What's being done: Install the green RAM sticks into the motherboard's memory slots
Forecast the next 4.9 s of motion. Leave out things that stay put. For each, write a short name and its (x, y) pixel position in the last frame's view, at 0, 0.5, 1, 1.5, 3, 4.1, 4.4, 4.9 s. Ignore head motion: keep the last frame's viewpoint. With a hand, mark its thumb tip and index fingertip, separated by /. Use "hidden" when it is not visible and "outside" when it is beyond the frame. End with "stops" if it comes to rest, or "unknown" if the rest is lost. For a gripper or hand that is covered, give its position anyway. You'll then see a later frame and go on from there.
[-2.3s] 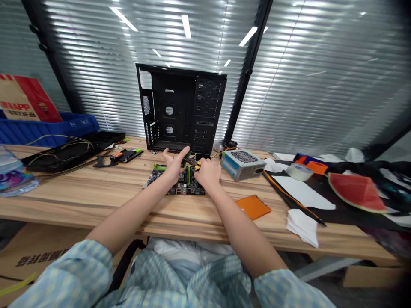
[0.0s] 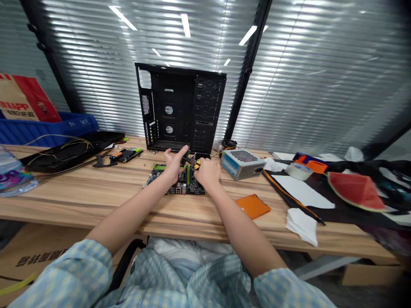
green RAM stick: (186, 159) (189, 152) (195, 146) (193, 146) (195, 147) stops
left hand: (187, 147)/(173, 148) (177, 142)/(174, 148) (180, 145)/(175, 146) (187, 152)/(181, 143) (187, 153)/(186, 146) (188, 155)/(187, 147) stops

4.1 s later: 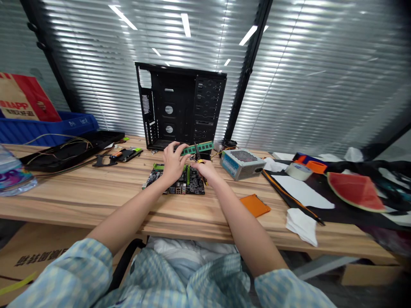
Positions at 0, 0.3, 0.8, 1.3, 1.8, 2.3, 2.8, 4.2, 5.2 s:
green RAM stick: (196, 148) (197, 148) (197, 149) (197, 150) (197, 150) (195, 154) (191, 157) (190, 157) (171, 148)
left hand: (188, 155)/(188, 146) (188, 155)/(188, 146) (189, 155)/(189, 147) (190, 156)/(189, 148) (190, 156)/(189, 148) (192, 164)/(190, 145) (190, 165)/(198, 149) (186, 164)/(194, 148) (174, 154)/(172, 138)
right hand: (190, 165)/(193, 165) (190, 163)/(192, 164) (191, 163)/(193, 163) (192, 164)/(194, 163) (193, 166)/(193, 165) (198, 169)/(199, 166) (197, 171)/(199, 168) (197, 173)/(199, 168) (202, 175)/(205, 171)

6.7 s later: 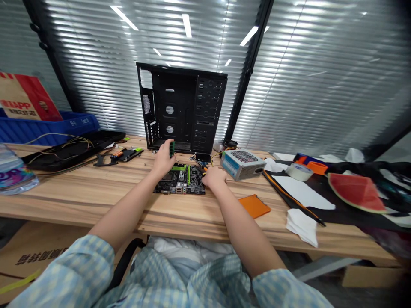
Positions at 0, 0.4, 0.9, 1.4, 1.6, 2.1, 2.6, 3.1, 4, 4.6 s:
right hand: (206, 179)/(209, 173) (206, 181)/(207, 174) (205, 181)/(207, 175) (202, 181)/(205, 174) (202, 181)/(204, 174) (200, 183)/(201, 175) stops

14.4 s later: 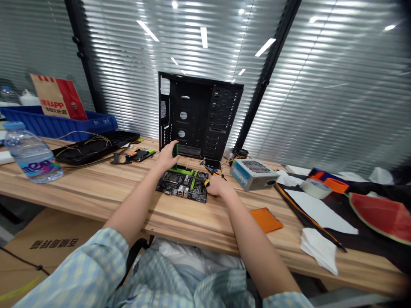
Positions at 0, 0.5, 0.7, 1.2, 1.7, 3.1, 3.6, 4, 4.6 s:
green RAM stick: (175, 151) (175, 155) (177, 157) (177, 158) (178, 159) (181, 165) stops
left hand: (178, 156)/(178, 142) (179, 153)/(171, 143) (180, 155)/(171, 146) (182, 156)/(172, 148) (182, 156)/(171, 149) (178, 161)/(166, 155) (180, 161)/(168, 157) (178, 159)/(169, 159) (167, 162)/(167, 160)

